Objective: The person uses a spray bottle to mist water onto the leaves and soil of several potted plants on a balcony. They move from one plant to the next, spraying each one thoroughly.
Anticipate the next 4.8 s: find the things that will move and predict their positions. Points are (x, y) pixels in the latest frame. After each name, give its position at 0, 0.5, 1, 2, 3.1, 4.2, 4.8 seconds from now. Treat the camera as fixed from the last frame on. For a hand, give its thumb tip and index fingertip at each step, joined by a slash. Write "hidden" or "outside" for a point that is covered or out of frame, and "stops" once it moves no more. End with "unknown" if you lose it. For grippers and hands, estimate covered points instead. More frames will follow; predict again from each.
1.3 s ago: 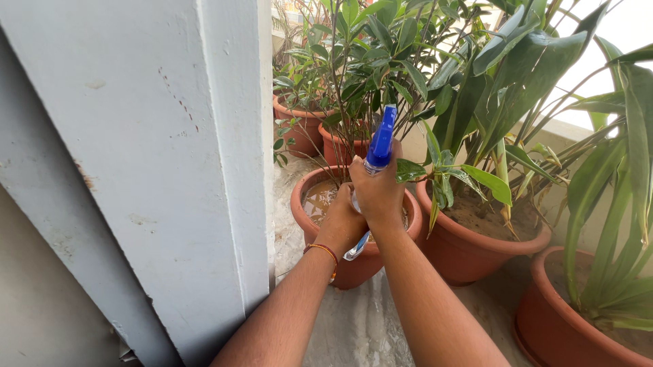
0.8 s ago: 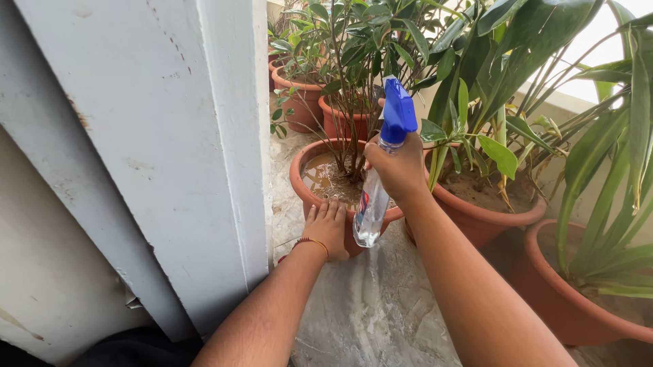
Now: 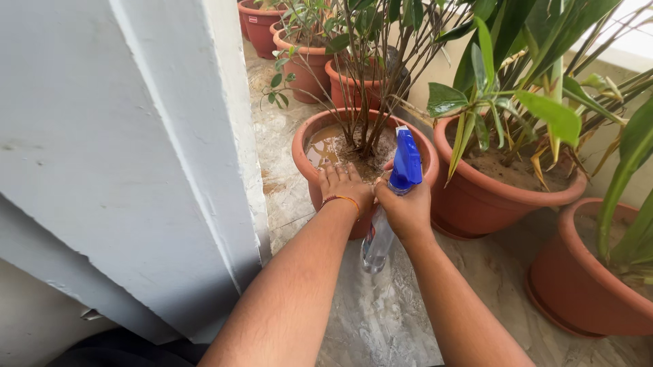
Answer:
clear spray bottle with blue trigger head: (392, 204) (400, 227) (405, 229) (401, 237) (406, 240) (394, 246) (413, 237)
left hand: (377, 186)/(348, 163) (372, 181)/(372, 145) (396, 200)/(371, 147) (391, 182)/(353, 138) (388, 179)/(367, 143) (349, 144)/(358, 153) (359, 154)/(360, 148)
right hand: (377, 183)/(385, 167) (384, 206)/(393, 186) (387, 210)/(394, 196) (382, 215)/(387, 201) (387, 214)/(391, 206) (371, 221)/(378, 208) (393, 210)/(401, 198)

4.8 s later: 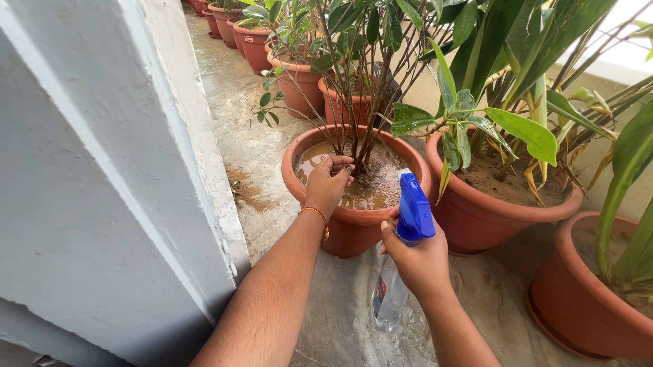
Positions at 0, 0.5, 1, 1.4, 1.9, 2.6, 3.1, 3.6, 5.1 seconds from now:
clear spray bottle with blue trigger head: (404, 253) (413, 255) (408, 256) (408, 251) (414, 244) (529, 237) (604, 41) (620, 65) outside
left hand: (349, 167)/(351, 161) (348, 169)/(350, 163) (348, 169)/(350, 164) (348, 170)/(351, 165) (347, 170)/(351, 165) (353, 96)/(359, 88) outside (392, 2)/outside outside
right hand: (383, 225)/(392, 213) (394, 223)/(402, 210) (388, 228)/(396, 218) (382, 227)/(393, 213) (390, 223)/(401, 202) (489, 229)/(490, 179) outside (539, 8)/outside outside

